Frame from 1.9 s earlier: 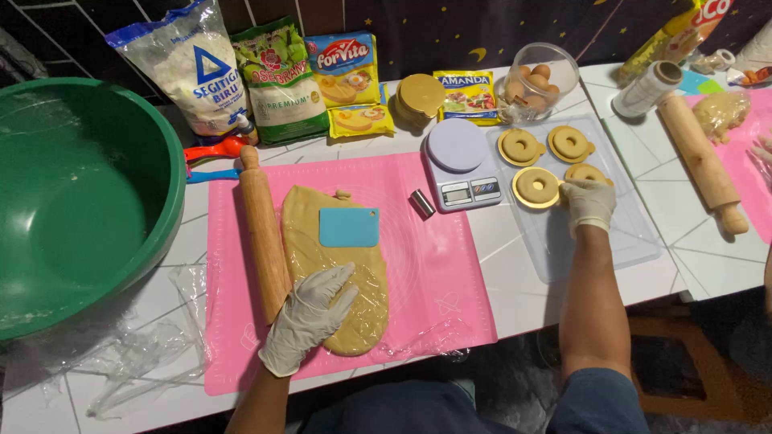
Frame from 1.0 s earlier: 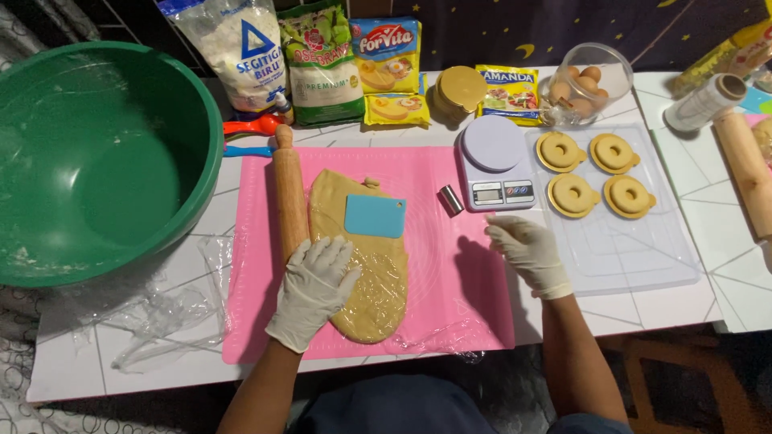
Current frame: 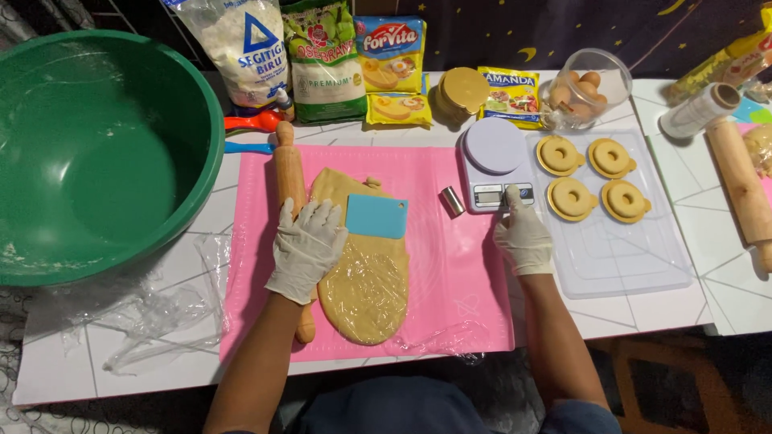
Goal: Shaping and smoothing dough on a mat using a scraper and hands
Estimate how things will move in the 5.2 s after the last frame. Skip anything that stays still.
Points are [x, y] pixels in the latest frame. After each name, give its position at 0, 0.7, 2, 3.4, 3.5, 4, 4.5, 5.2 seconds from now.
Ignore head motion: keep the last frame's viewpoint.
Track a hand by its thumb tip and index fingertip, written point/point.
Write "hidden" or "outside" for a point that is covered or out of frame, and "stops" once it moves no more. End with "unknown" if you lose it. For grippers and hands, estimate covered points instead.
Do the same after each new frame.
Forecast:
blue plastic dough scraper: [376, 216] [376, 216] [361, 231] [361, 178] [361, 184] [379, 183] [387, 196] [384, 203]
right hand: [502, 224]/[511, 187] [425, 231]/[427, 203] [378, 243]/[382, 239] [375, 189]/[352, 150] [374, 199]/[353, 159] [387, 193]/[381, 151] [402, 214]/[381, 175] [397, 226]/[374, 189]

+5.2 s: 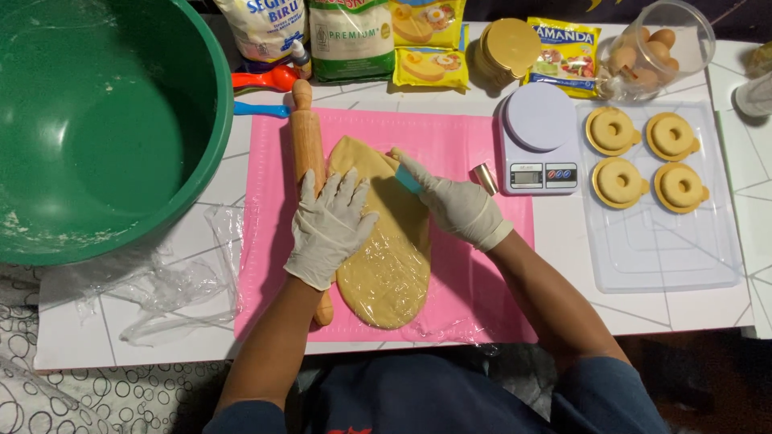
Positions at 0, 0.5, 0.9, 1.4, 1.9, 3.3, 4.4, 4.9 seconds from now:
blue plastic dough scraper: [408, 180] [419, 171] [424, 176] [407, 187] [396, 163] [397, 227] [403, 248] [403, 248]
small piece of dough: hidden hidden [411, 177] [411, 177] [411, 177] [411, 177] [430, 173] [518, 146]
right hand: [422, 207]/[398, 164] [427, 194]/[430, 143] [432, 200]/[427, 152] [418, 218]/[391, 163] [405, 186]/[390, 138] [422, 251]/[407, 235] [427, 151]/[418, 148] [524, 114]/[512, 108]

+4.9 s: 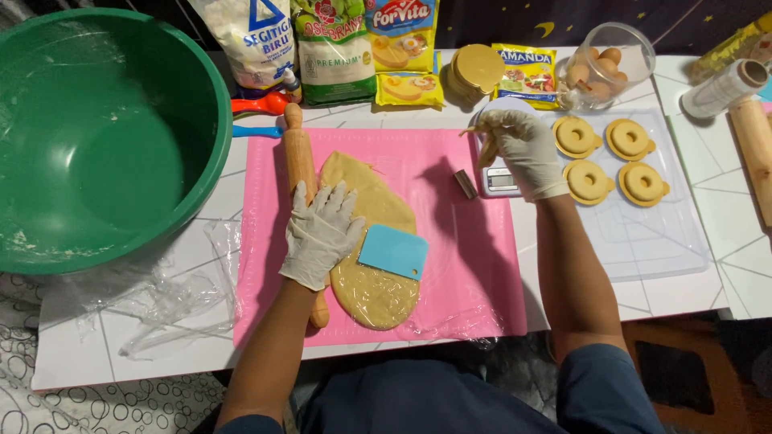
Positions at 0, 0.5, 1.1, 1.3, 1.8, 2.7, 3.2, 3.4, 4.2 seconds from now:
small piece of dough: [487, 147] [507, 113] [519, 117] stops
right hand: [493, 124]/[482, 119] [512, 109]/[503, 105] [402, 280]/[393, 234] [403, 279]/[392, 232] [409, 267]/[399, 239] [496, 97]/[492, 99] [394, 188]/[394, 190] [399, 188]/[391, 183] [399, 198]/[394, 191]

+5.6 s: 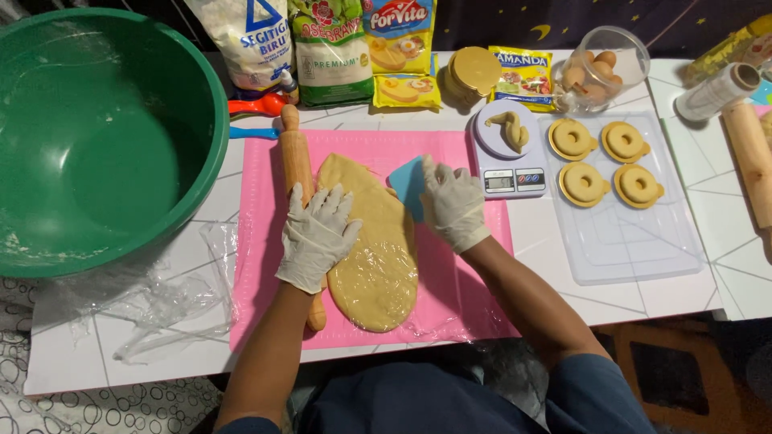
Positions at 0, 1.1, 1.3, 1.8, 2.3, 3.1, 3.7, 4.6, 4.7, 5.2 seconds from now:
small piece of dough: [511, 129] [511, 129] [511, 129] [511, 129] [511, 129] [511, 129] [506, 119] [463, 217] [458, 227] [459, 217]
right hand: [427, 196]/[423, 155] [497, 128]/[499, 127] [464, 163]/[459, 154] [401, 226]/[397, 217] [399, 226]/[403, 226] [423, 212]/[434, 182] [492, 130]/[492, 113] [481, 257]/[451, 219] [465, 254]/[443, 236] [441, 259]/[443, 226]

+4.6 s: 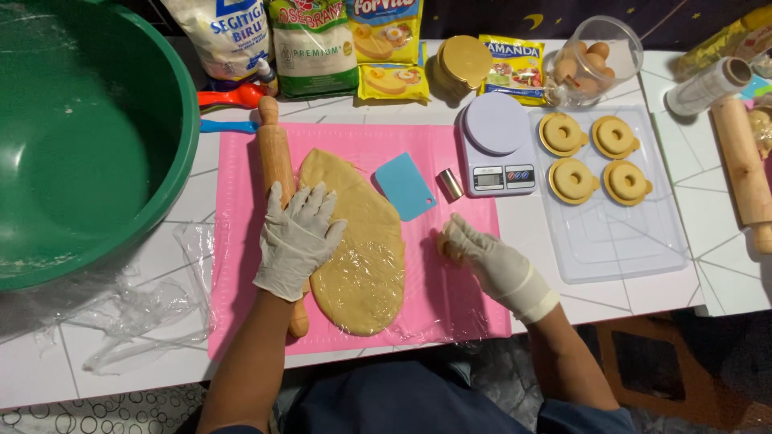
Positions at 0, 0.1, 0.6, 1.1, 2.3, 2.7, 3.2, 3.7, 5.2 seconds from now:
small piece of dough: [449, 241] [444, 244] [443, 240] [438, 239] [436, 243] [435, 233] [431, 240] stops
right hand: [468, 260]/[438, 222] [453, 256]/[431, 237] [428, 263]/[430, 228] [440, 255]/[434, 224] [440, 251]/[433, 243] [425, 260]/[415, 237] [438, 243]/[425, 227] [456, 246]/[437, 234] [451, 244]/[438, 220]

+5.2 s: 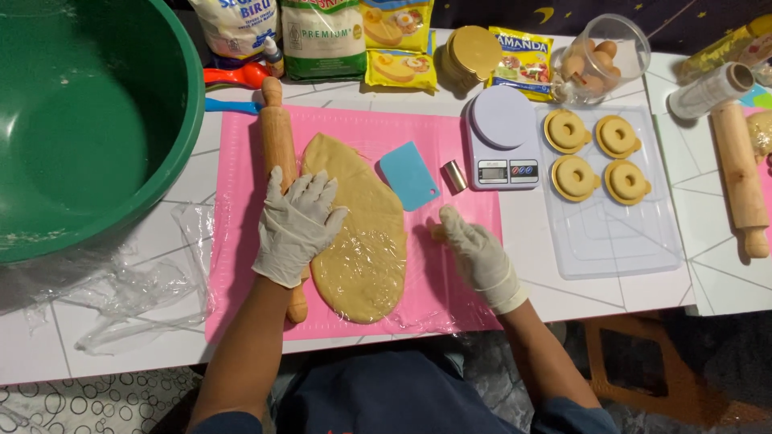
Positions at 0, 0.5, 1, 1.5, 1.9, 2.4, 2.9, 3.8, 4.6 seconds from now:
right hand: [452, 236]/[442, 211] [429, 244]/[429, 220] [415, 255]/[415, 224] [423, 244]/[423, 216] [437, 249]/[443, 215] [419, 261]/[426, 230] [436, 263]/[437, 238] [438, 262]/[436, 242] [435, 240]/[426, 216]

